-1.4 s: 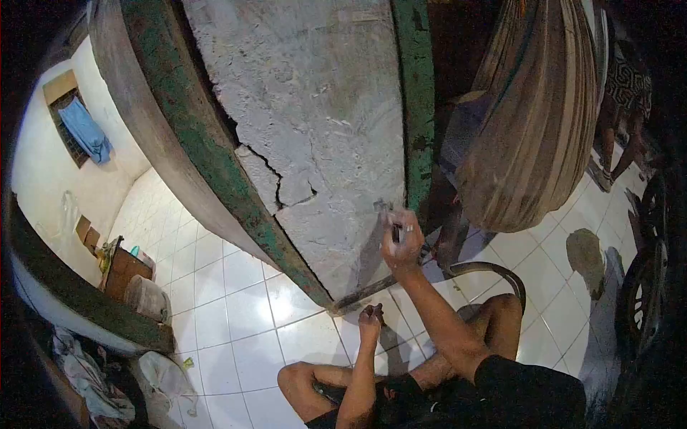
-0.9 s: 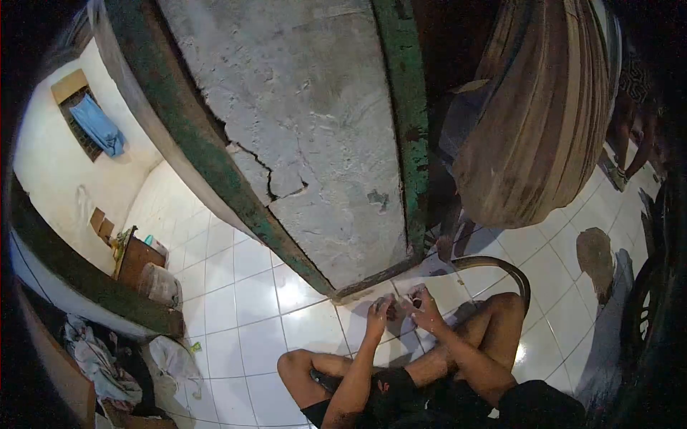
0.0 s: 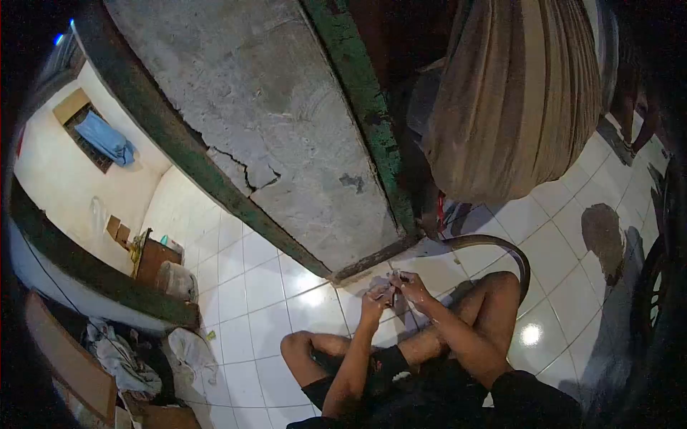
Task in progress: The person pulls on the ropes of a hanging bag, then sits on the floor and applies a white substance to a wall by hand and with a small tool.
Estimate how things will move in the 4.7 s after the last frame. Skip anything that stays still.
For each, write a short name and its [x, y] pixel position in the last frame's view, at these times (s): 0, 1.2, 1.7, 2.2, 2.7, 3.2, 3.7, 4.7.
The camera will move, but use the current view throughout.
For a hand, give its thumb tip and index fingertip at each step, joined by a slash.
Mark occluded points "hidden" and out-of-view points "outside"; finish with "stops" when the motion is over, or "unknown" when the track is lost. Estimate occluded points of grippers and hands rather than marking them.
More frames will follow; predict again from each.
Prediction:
small scraping tool: [396, 277] [402, 283] [416, 268] [410, 270] [408, 273] [407, 274] stops
left hand: [390, 290]/[391, 288] [396, 298]/[396, 276] [350, 244]/[353, 212] [360, 211]/[365, 185] [359, 201]/[362, 172] [355, 189]/[360, 154] [356, 190]/[357, 159] [350, 165]/[345, 139]
right hand: [390, 277]/[392, 281] [405, 272]/[403, 269] [405, 268]/[408, 263] [402, 273]/[408, 265] [398, 278]/[401, 267] [398, 281]/[400, 275] stops

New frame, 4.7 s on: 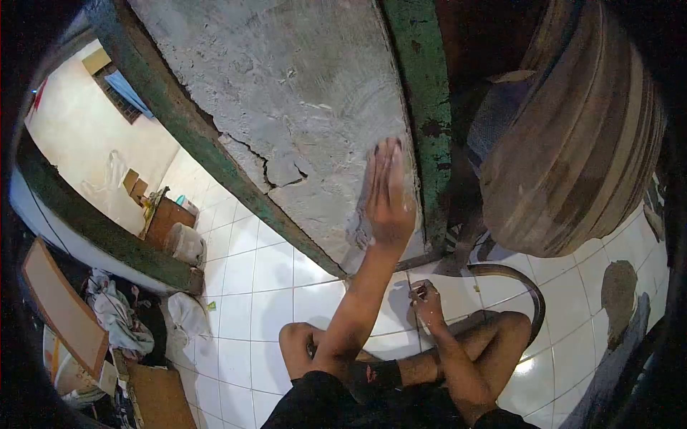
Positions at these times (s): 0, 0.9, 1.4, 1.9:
left hand: [393, 179]/[395, 149] [403, 190]/[392, 170] [404, 161]/[389, 131] [389, 147]/[380, 111]

